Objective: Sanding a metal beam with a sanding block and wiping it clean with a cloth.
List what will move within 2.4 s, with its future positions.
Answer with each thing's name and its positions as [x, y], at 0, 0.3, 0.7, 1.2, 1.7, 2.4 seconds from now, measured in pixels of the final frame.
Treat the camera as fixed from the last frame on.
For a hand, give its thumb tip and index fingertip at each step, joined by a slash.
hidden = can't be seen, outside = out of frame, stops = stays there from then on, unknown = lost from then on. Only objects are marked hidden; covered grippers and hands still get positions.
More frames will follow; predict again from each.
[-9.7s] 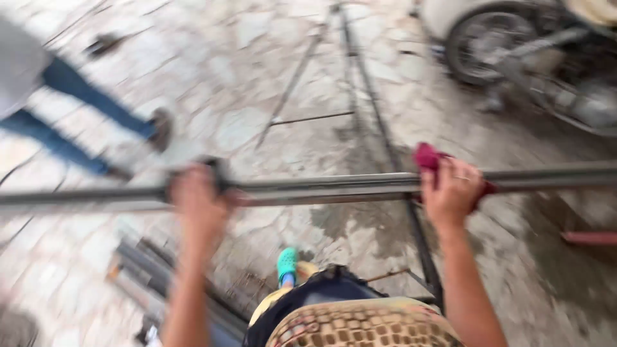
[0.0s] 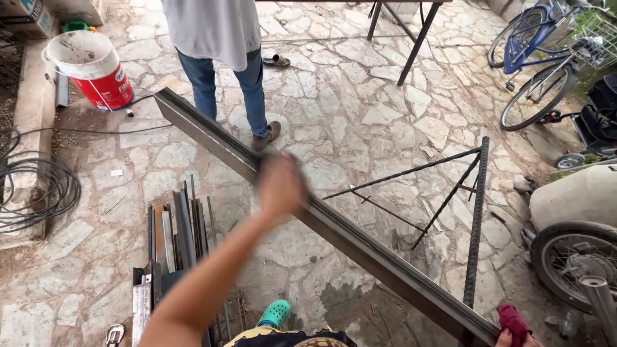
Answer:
black sanding sheet: [280, 172] [242, 147] [281, 171] [290, 175] [302, 192] [360, 242]
maroon cloth: hidden hidden [516, 322] [523, 333] [519, 336] [518, 337]
left hand: [300, 178]/[290, 160] [278, 149]/[253, 128] [311, 175]/[291, 152] [328, 182]/[302, 160] [347, 231]/[310, 179] [385, 306]/[380, 237]

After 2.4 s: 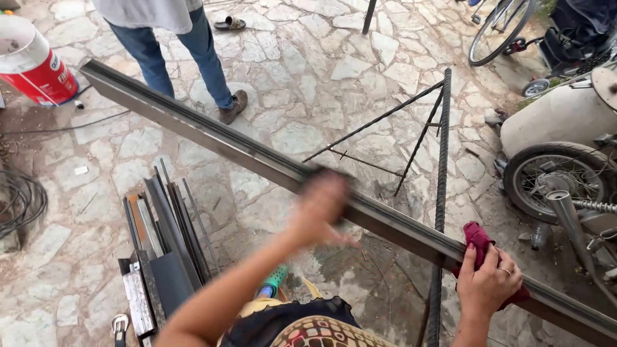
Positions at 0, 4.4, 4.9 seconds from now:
black sanding sheet: [326, 189] [238, 139] [307, 183]
left hand: [357, 243]/[345, 181] [284, 194]/[261, 141] [347, 237]/[336, 174]

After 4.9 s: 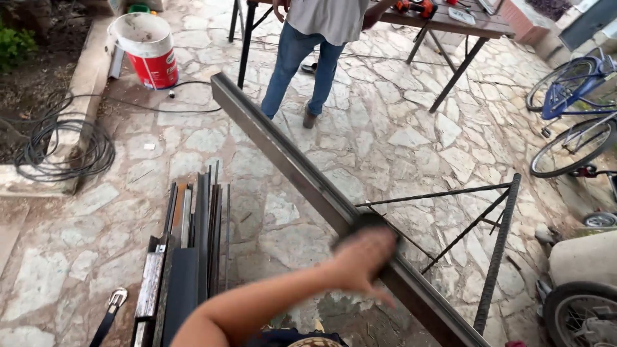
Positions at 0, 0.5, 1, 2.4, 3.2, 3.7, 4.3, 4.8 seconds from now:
black sanding sheet: [368, 236] [386, 258] [368, 243] [271, 134] [183, 278] [206, 246] [231, 210] [299, 175]
maroon cloth: hidden outside outside [454, 304] [269, 112] [236, 52] [487, 165] outside
left hand: [396, 304]/[397, 238] [418, 338]/[417, 262] [405, 316]/[396, 241] [297, 154]/[277, 127] [176, 266]/[153, 265] unknown

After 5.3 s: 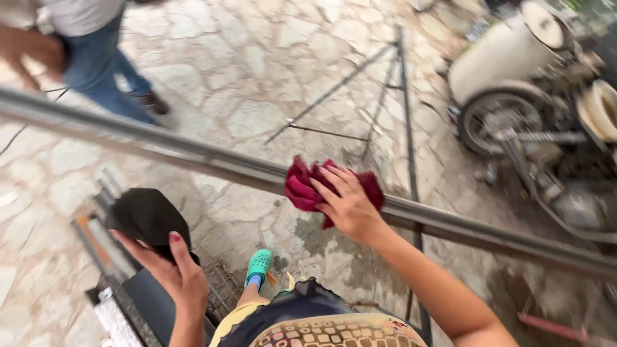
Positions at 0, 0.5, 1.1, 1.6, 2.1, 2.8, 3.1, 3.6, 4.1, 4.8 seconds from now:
black sanding sheet: [149, 222] [93, 323] [94, 277] [94, 240] [290, 151] [390, 221] [352, 267] outside outside [335, 256]
maroon cloth: [326, 190] [109, 128] outside [191, 62] [461, 165] [515, 243] [586, 261] [582, 260] [474, 225] [493, 240]
left hand: [171, 237]/[119, 233] [115, 323]/[64, 340] unknown
right hand: [319, 204]/[314, 180] [106, 149]/[89, 119] outside [209, 37]/[198, 47] [470, 160]/[460, 159] [493, 237]/[508, 227] [579, 256]/[582, 254] [576, 243]/[578, 251] [441, 219]/[450, 203] [445, 232]/[454, 220]

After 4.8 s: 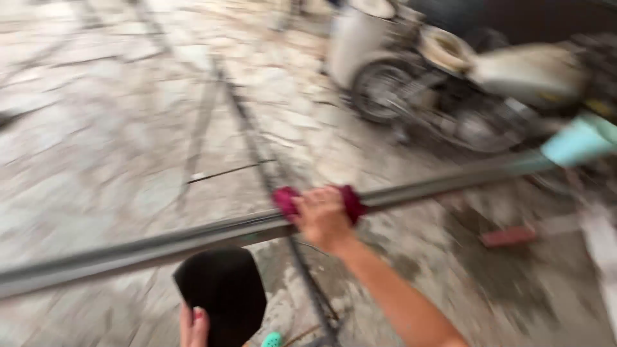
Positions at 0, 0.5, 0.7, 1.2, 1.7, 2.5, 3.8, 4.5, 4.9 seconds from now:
black sanding sheet: [222, 293] [334, 273] [380, 265] [499, 244] [532, 176] [569, 177] outside outside outside
maroon cloth: [316, 204] [442, 177] [511, 178] [599, 266] outside outside outside stops
right hand: [292, 217]/[294, 201] [392, 182]/[398, 168] [468, 188]/[474, 175] [585, 255]/[572, 249] outside [581, 137]/[583, 132] outside outside outside

